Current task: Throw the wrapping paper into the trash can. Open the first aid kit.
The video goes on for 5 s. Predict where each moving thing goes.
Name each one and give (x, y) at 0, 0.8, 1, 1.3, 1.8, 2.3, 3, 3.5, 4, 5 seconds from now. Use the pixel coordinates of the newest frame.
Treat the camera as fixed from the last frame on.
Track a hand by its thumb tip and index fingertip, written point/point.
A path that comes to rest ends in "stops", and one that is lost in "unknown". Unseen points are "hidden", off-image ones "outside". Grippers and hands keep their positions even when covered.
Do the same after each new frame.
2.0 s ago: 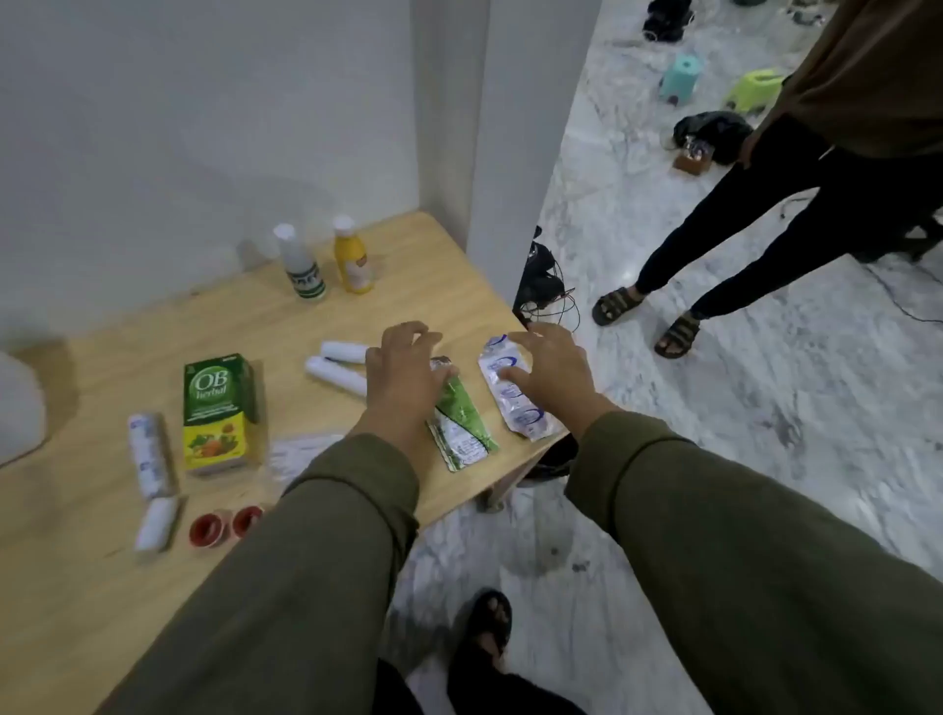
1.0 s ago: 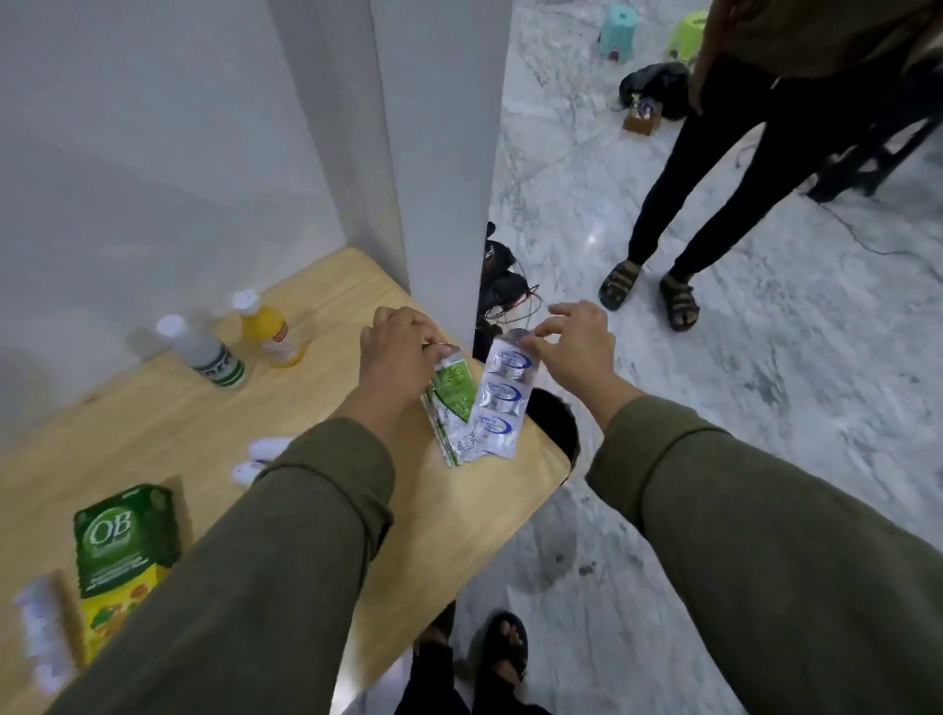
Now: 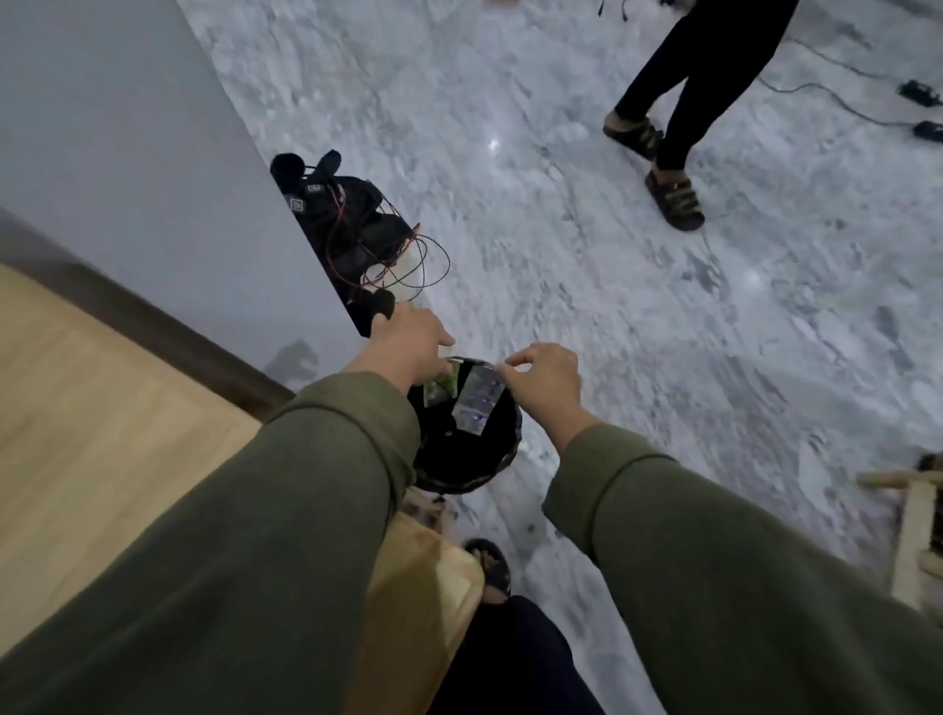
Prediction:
left hand: (455, 364)/(450, 338) (309, 324)/(283, 162) (78, 307)/outside unknown
right hand: (495, 360)/(504, 370) (408, 300)/(461, 175) (235, 258)/(286, 48) outside unknown

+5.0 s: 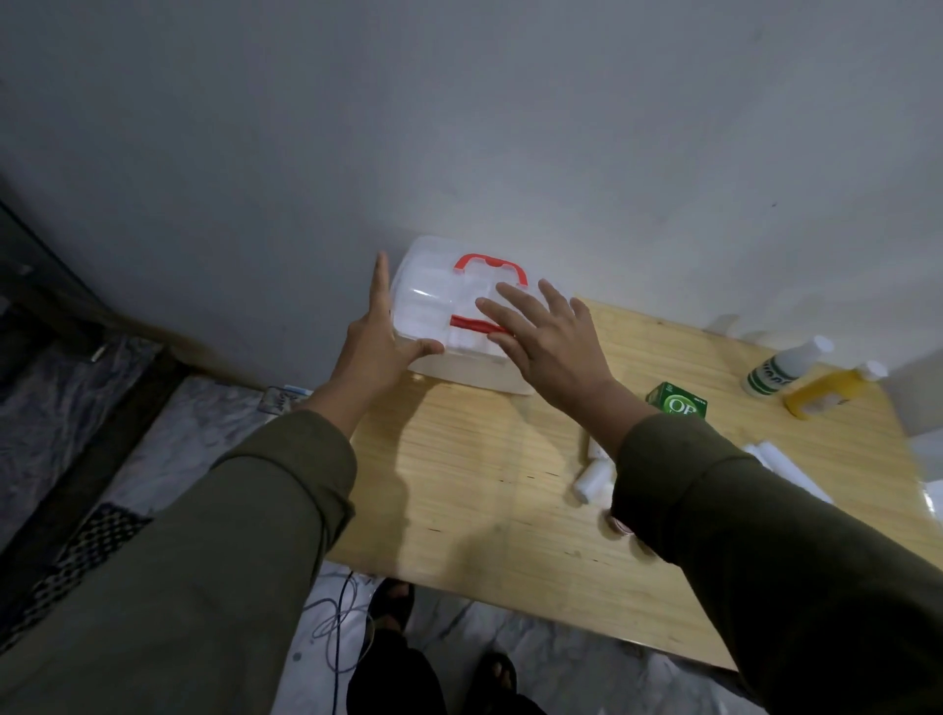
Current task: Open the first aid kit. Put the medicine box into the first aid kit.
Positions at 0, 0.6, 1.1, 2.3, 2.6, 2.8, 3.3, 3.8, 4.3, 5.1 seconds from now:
clear first aid kit lid with red handle: (474, 292) (495, 211) (491, 202) (511, 206) stops
green and yellow medicine box: (676, 405) (676, 405) (676, 405) (676, 405) (676, 405) (676, 405) (680, 434) (703, 421) (669, 330) (550, 311)
left hand: (446, 343)/(381, 255) (439, 345)/(369, 259) (435, 344)/(368, 257) (649, 388)/(607, 291) (687, 480)/(651, 380) (696, 496)/(664, 405) (696, 485)/(668, 390) (675, 425)/(660, 355) (537, 368)/(493, 268) (494, 366)/(447, 275)
right hand: (491, 330)/(486, 305) (525, 170)/(528, 155) (513, 192)/(541, 139) (714, 369)/(736, 307) (729, 438)/(742, 372) (717, 453)/(719, 380) (697, 444)/(680, 382) (728, 451)/(729, 390) (675, 378)/(701, 321) (552, 333)/(577, 258)

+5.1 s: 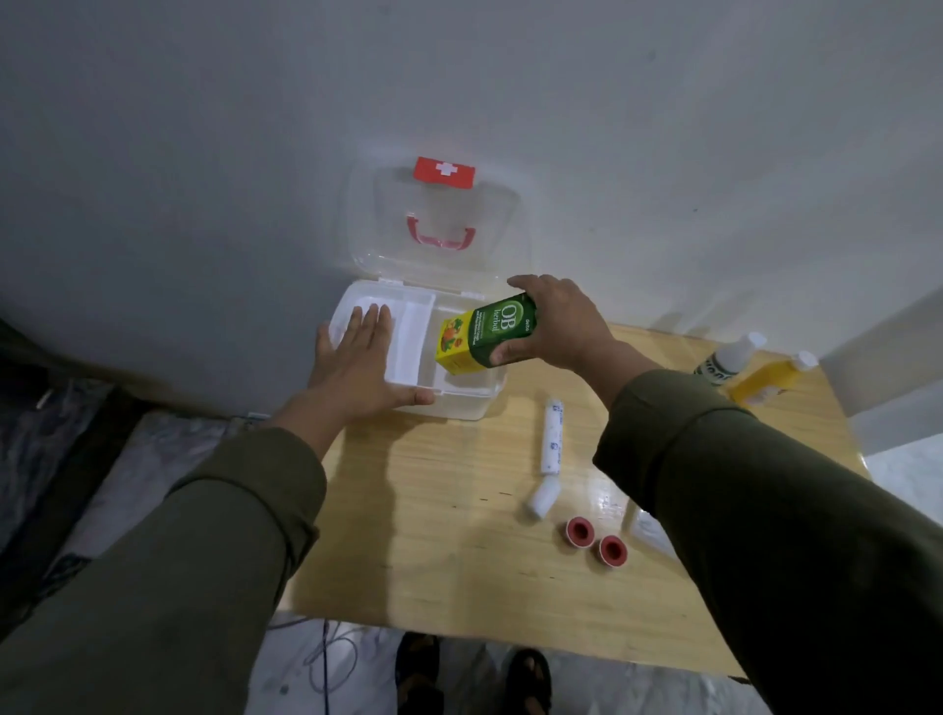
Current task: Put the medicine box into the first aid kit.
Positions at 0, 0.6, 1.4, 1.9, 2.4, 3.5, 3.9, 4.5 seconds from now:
green and yellow medicine box: (485, 333) (448, 334) (437, 347) stops
left hand: (434, 394)/(381, 304) (434, 394)/(382, 304) (434, 394)/(383, 303) (432, 392)/(385, 303) (432, 393)/(385, 305) (430, 391)/(385, 302) (441, 388)/(393, 289) (547, 560)/(492, 448)
right hand: (488, 356)/(509, 278) (444, 362)/(458, 264) (449, 349)/(478, 271) (433, 304)/(477, 271) (444, 298)/(470, 276) (446, 293)/(462, 276) (514, 336)/(524, 273) (631, 498)/(640, 428)

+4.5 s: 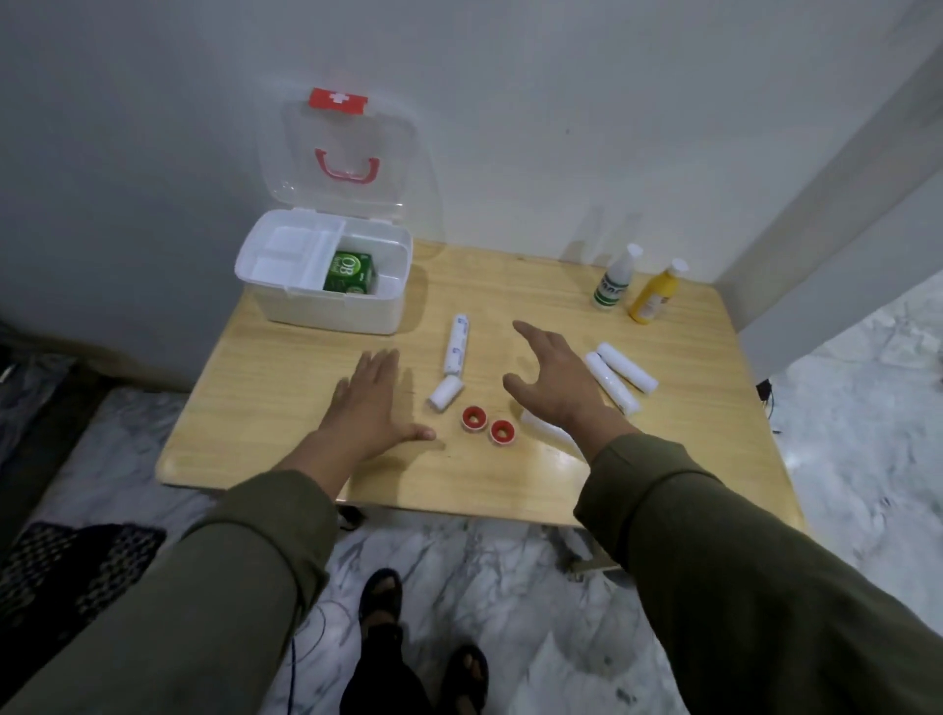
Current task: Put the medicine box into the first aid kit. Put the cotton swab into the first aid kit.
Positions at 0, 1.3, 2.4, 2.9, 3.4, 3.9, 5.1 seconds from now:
clear bag of cotton swabs: (545, 429) (550, 335) (351, 256) (340, 264) (337, 272) (338, 282) (345, 290)
left hand: (436, 432)/(391, 345) (440, 442)/(393, 366) (320, 299)/(284, 221) stops
right hand: (506, 373)/(515, 317) (535, 338)/(583, 283) (348, 280)/(355, 212) (326, 292)/(330, 233) (341, 208)/(340, 235) (372, 213)/(351, 243) (390, 228)/(364, 258)

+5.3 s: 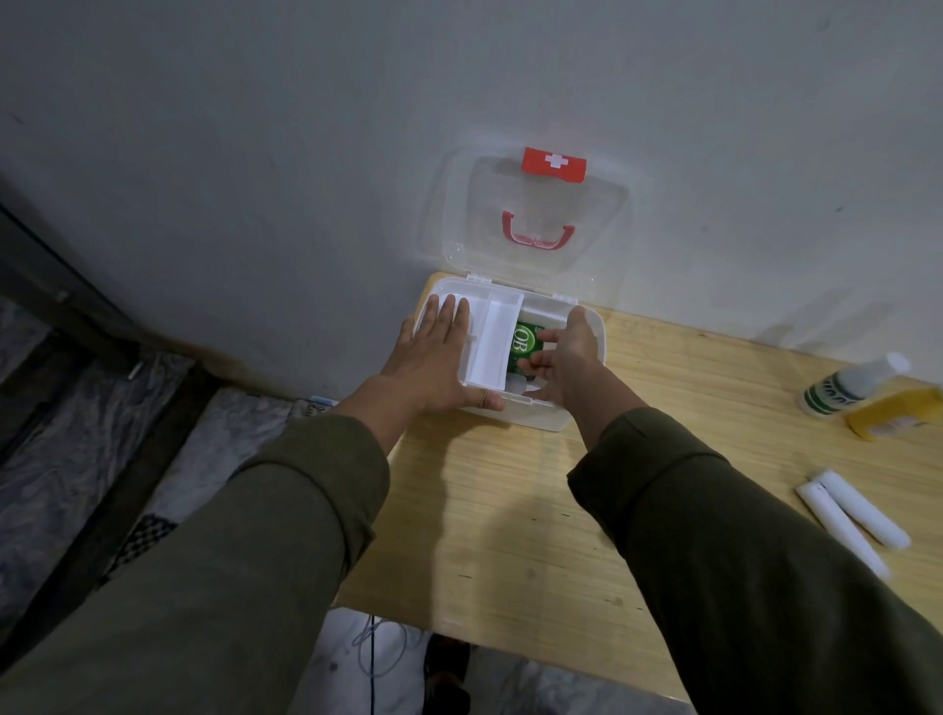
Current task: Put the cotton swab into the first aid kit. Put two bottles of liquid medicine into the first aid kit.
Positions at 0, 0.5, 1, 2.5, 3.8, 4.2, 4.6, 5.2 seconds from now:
white bottle with green label: (853, 385) (853, 385) (853, 385) (853, 385) (785, 297) (643, 254) (595, 289) (563, 337)
yellow bottle with white cap: (896, 413) (896, 413) (896, 413) (896, 413) (827, 329) (680, 295) (614, 318) (575, 361)
left hand: (501, 403)/(461, 297) (502, 404)/(462, 296) (542, 369)/(507, 258) (885, 378)/(901, 354) (823, 263)/(819, 248) (662, 220)/(672, 198) (612, 262)/(624, 245) (574, 318)/(586, 304)
right hand: (570, 310)/(529, 340) (569, 306)/(525, 337) (590, 277)/(591, 267) outside (864, 308)/(876, 288) (712, 271)/(726, 247) (638, 298)/(649, 273) (585, 345)/(594, 321)

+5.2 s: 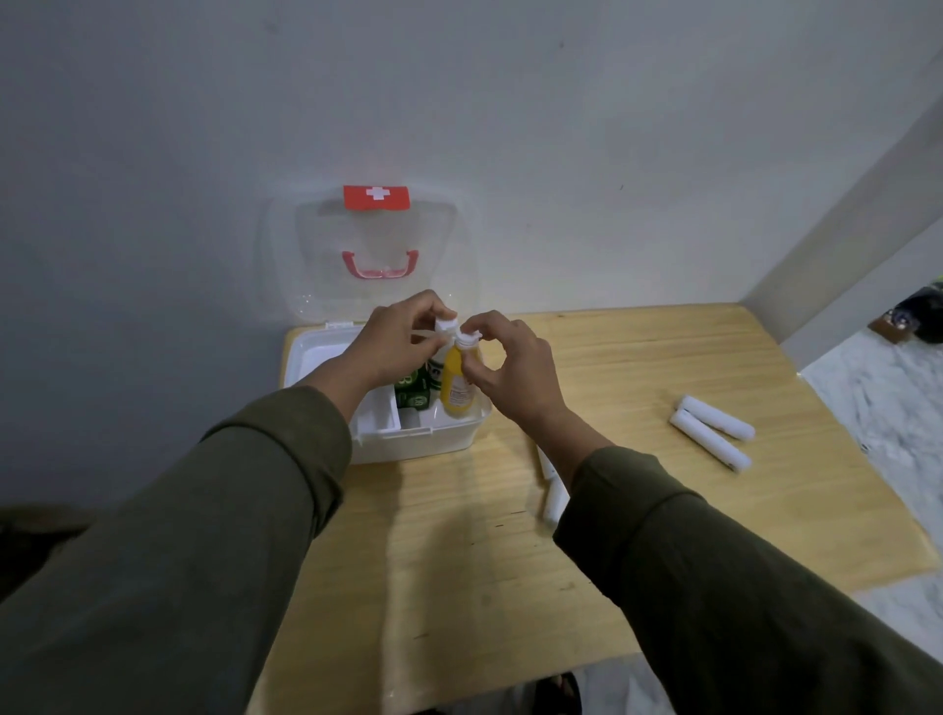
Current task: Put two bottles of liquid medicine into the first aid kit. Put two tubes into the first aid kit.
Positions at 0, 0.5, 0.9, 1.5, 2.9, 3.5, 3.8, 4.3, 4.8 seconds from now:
white wrapped tube: (710, 439) (710, 439) (710, 439) (710, 439) (712, 439) (670, 359) (589, 321) (444, 372) (450, 396)
white wrapped tube: (718, 417) (718, 417) (718, 417) (718, 417) (723, 416) (708, 362) (639, 318) (488, 365) (476, 386)
left hand: (445, 336)/(451, 319) (442, 340)/(450, 323) (440, 343)/(450, 320) (485, 278)/(480, 238) (708, 427)/(679, 409) (661, 343)/(657, 329) (583, 302)/(578, 281) (451, 354)/(446, 330) (456, 392)/(450, 379)
right hand: (463, 358)/(463, 333) (460, 375)/(461, 353) (459, 380)/(460, 351) (550, 346)/(560, 283) (704, 407)/(683, 390) (702, 349)/(688, 331) (625, 307)/(625, 282) (488, 347)/(488, 319) (474, 386)/(475, 360)

